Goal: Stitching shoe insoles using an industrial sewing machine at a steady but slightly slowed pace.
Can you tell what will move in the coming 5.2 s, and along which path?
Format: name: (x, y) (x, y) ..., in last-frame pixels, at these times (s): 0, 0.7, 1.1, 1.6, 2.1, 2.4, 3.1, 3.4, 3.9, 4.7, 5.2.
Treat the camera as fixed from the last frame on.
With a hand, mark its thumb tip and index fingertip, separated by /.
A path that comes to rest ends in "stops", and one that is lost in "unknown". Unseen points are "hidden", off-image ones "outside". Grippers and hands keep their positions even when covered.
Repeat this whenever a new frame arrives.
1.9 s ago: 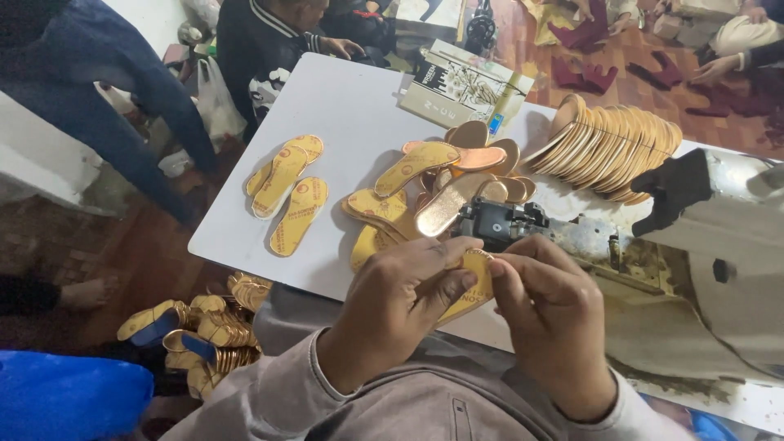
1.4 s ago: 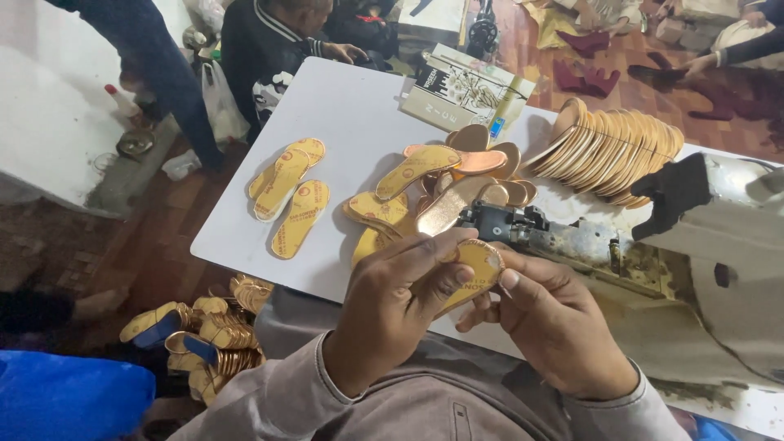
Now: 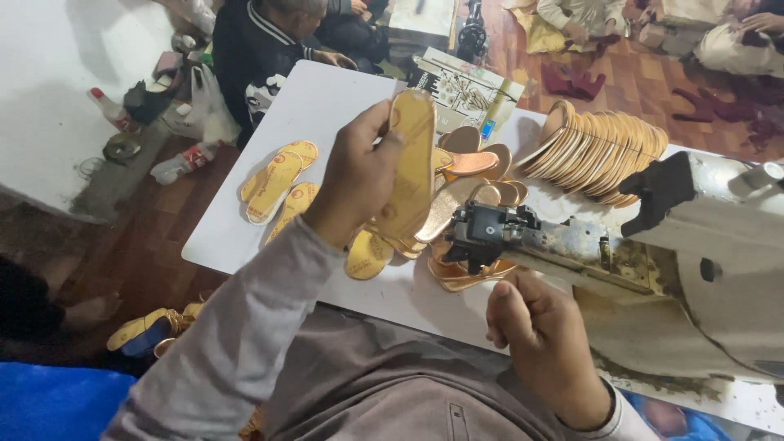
yellow insole with gold trim: (409, 165) (440, 169) stops
yellow insole with gold trim: hidden (371, 217) (332, 221) (340, 210) (437, 211) (435, 222) (427, 224) (425, 223) (411, 226) (439, 254) (420, 173)
left hand: (396, 129)/(399, 144) (380, 227)/(353, 182) (328, 202)/(331, 199) (317, 192)/(322, 193) (437, 263)/(423, 248) (446, 254)/(438, 237) (441, 255)/(432, 236) (440, 254)/(431, 235) (430, 254)/(421, 230) (449, 293)/(434, 277) (414, 170)/(422, 173)
right hand: (503, 283)/(497, 327) (459, 341)/(468, 353) (451, 327)/(461, 344) (468, 318)/(476, 335) (476, 283)/(473, 278) (508, 279)/(475, 279) (501, 271)/(472, 289) (496, 273)/(471, 300) (497, 288)/(461, 289) (482, 299)/(476, 287) (475, 300)/(471, 315)

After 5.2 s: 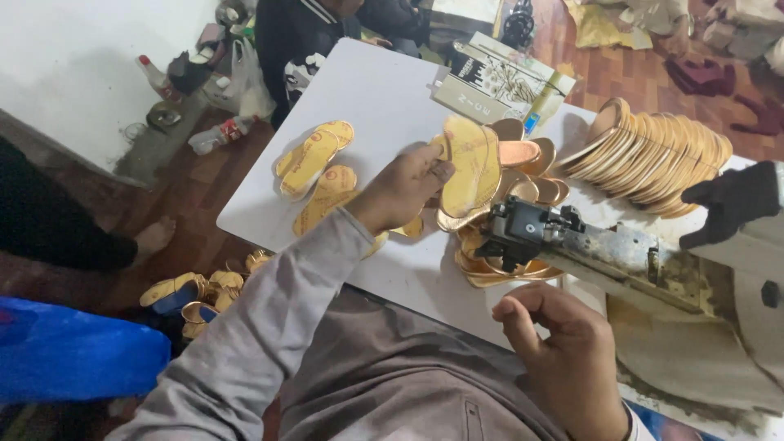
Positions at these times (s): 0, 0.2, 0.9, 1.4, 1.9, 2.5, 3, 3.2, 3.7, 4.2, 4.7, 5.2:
yellow insole with gold trim: (463, 165) (447, 161) stops
yellow insole with gold trim: (404, 225) (404, 225) (423, 252) (464, 277) (472, 300) (470, 298) (462, 294) (458, 286) (435, 241) (503, 279) (482, 296) (446, 163)
left hand: (453, 163)/(460, 167) (406, 204)/(418, 180) (464, 267)/(475, 256) (462, 249)/(468, 217) (486, 285)/(471, 245) (477, 271)/(465, 244) (461, 261)/(453, 223) (454, 255)/(443, 231) (420, 198)/(411, 177) (524, 294)/(527, 239) (501, 281)/(507, 245) (419, 129)/(413, 116)
right hand: (507, 301)/(501, 316) (505, 316)/(521, 329) (443, 310)/(435, 288) (525, 292)/(484, 277) (515, 281)/(507, 329) (514, 283)/(504, 326) (506, 298)/(469, 305) (497, 287)/(484, 324) (478, 293)/(447, 275) (533, 272)/(518, 272) (547, 270)/(523, 314) (511, 293)/(497, 290)

